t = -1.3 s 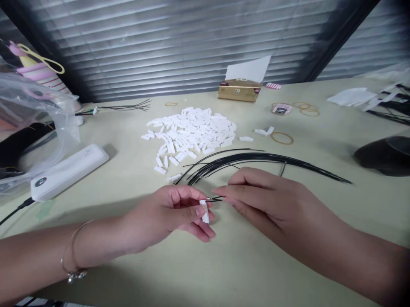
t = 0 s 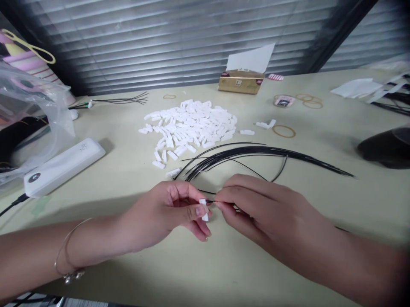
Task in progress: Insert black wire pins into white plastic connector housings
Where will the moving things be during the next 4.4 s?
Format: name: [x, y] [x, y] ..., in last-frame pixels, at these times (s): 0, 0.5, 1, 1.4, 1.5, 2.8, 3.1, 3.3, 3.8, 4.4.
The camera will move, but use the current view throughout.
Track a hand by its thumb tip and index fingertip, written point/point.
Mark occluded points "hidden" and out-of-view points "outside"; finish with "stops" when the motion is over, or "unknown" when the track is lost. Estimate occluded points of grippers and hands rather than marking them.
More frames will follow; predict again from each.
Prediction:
white plastic connector housing: [204, 210] [218, 248] [209, 219] [203, 205] [204, 207] [205, 209] [206, 208] [206, 210] [206, 214] [204, 199]
black wire with metal pins: [279, 173] [268, 238] [266, 211] hidden hidden hidden hidden hidden hidden hidden
black wire with metal pins: hidden [208, 192] [231, 183] [234, 194] [235, 195] [223, 199] [221, 201] [219, 202] [216, 205] [268, 211]
left hand: [211, 209]/[209, 214] [220, 247]/[220, 251] [218, 219]/[212, 221] [213, 205]/[209, 204] [212, 205]/[210, 205] [212, 208]/[212, 213] [212, 207]/[214, 210] [213, 208]/[215, 216] [217, 214]/[214, 223] [212, 202]/[214, 200]
right hand: [223, 203]/[224, 217] [210, 189]/[210, 190] [234, 175]/[237, 184] [246, 195]/[254, 212] [243, 197]/[263, 216] [239, 200]/[240, 215] unknown

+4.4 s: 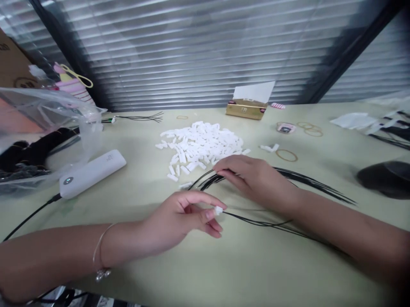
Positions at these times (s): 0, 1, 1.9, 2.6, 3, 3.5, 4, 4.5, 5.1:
white plastic connector housing: [218, 211] [212, 207] [214, 209] [215, 212] [215, 215] [213, 212] [215, 216] [216, 224] [213, 214]
black wire with metal pins: hidden [259, 205] [256, 201] [254, 205] [251, 209] [248, 214] [247, 214] [267, 211] hidden
left hand: [225, 213]/[226, 213] [218, 211]/[218, 199] [219, 205]/[219, 202] [221, 211]/[221, 206] [225, 212]/[224, 209] [221, 212]/[219, 208] [224, 218]/[220, 214] [227, 232]/[219, 222] [222, 218]/[219, 206]
right hand: [222, 171]/[218, 175] [230, 204]/[231, 211] [234, 201]/[236, 209] [233, 206]/[234, 215] [228, 208]/[238, 214] [227, 209]/[240, 226] [223, 196]/[228, 209] [226, 177]/[222, 178] [237, 204]/[245, 221]

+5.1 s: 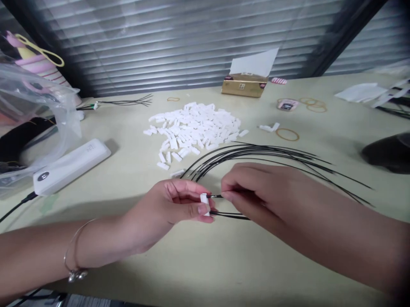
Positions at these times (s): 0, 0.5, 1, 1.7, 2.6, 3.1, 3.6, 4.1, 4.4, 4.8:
white plastic connector housing: [205, 204] [206, 204] [207, 203] [207, 203] [213, 220] [207, 206] [202, 197] [201, 194] stops
black wire with metal pins: [220, 196] [218, 198] [219, 200] [215, 201] [284, 215] [289, 214] hidden hidden hidden hidden
black wire with metal pins: hidden hidden hidden hidden hidden [246, 162] [260, 167] [248, 199] stops
left hand: [215, 208]/[212, 195] [216, 209]/[204, 202] [219, 210]/[204, 201] [217, 211]/[203, 202] [222, 231]/[208, 218] [218, 213]/[203, 205] [213, 200]/[199, 192] [210, 191]/[200, 189] stops
right hand: [232, 191]/[240, 209] [228, 194]/[237, 217] [233, 203]/[239, 229] [225, 198]/[237, 221] [213, 168]/[211, 169] [228, 165]/[229, 173] [233, 172]/[237, 185] [230, 195]/[253, 214] [232, 198]/[255, 217] [229, 197]/[245, 214]

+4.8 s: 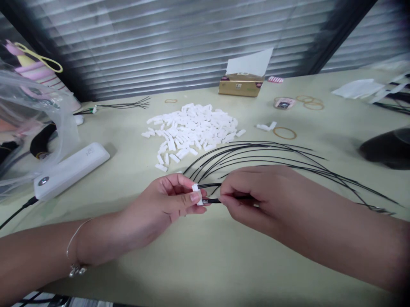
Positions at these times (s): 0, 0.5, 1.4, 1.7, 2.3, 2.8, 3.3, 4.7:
white plastic connector housing: [197, 194] [198, 195] [197, 194] [198, 196] [199, 201] [197, 202] [203, 211] [203, 205]
black wire with metal pins: [242, 198] [243, 199] [238, 199] [233, 203] [232, 208] [208, 207] hidden hidden
black wire with metal pins: hidden hidden hidden hidden hidden hidden [224, 182] [244, 206]
left hand: [207, 194]/[195, 191] [206, 193]/[195, 192] [207, 193]/[195, 192] [206, 197]/[195, 193] [209, 202]/[203, 196] [213, 207]/[202, 196] [214, 217]/[208, 211] [209, 204]/[205, 197]
right hand: [226, 197]/[241, 214] [226, 198]/[247, 215] [225, 197]/[240, 214] [221, 199]/[235, 215] [222, 206]/[236, 222] [218, 205]/[230, 219] [223, 181]/[234, 191] [227, 200]/[236, 220]

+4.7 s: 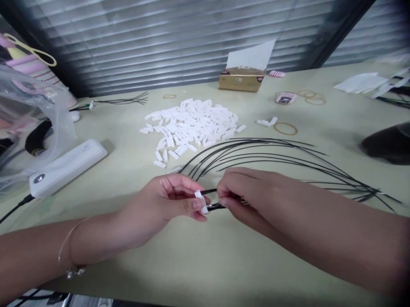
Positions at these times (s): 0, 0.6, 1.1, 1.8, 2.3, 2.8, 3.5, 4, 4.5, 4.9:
black wire with metal pins: [243, 202] [240, 206] [247, 189] hidden hidden hidden hidden hidden hidden hidden
left hand: [208, 201]/[204, 194] [209, 202]/[204, 196] [207, 197]/[203, 191] [174, 156]/[173, 158] [201, 193]/[198, 197] [221, 229]/[208, 232] [211, 236]/[215, 242] [202, 209]/[203, 218] [171, 161]/[173, 160] [174, 165]/[178, 165]
right hand: [227, 197]/[235, 216] [222, 194]/[231, 214] [220, 200]/[214, 184] unknown

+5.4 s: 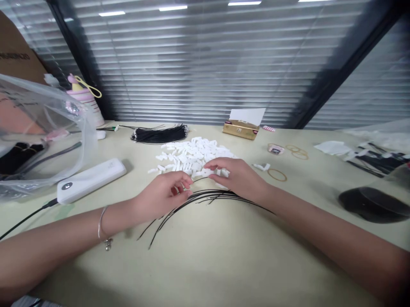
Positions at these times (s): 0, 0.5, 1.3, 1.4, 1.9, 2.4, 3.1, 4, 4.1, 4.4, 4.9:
white plastic connector housing: hidden hidden [185, 195] [189, 201] [209, 239] [204, 227] [204, 228] [206, 230] [204, 228] [203, 229] [196, 210]
black wire with metal pins: hidden hidden hidden hidden [211, 196] [237, 219] [233, 216] [228, 220] [226, 219] [224, 218] [234, 209]
left hand: [189, 192]/[191, 191] [197, 187]/[197, 188] [186, 187]/[177, 193] [189, 192]/[181, 195] [218, 237]/[219, 228] [209, 230]/[210, 228] [209, 229]/[211, 228] [211, 230]/[215, 236] [213, 232]/[214, 239] [222, 230]/[212, 237] [205, 209]/[202, 210]
right hand: [211, 175]/[204, 171] [214, 168]/[209, 168] [198, 204]/[191, 203] [207, 197]/[202, 202] [203, 197]/[204, 202] [224, 216]/[222, 228] [226, 215]/[221, 221] [219, 217]/[218, 225] [218, 217]/[218, 227] [217, 217]/[212, 224] [231, 194]/[220, 187]

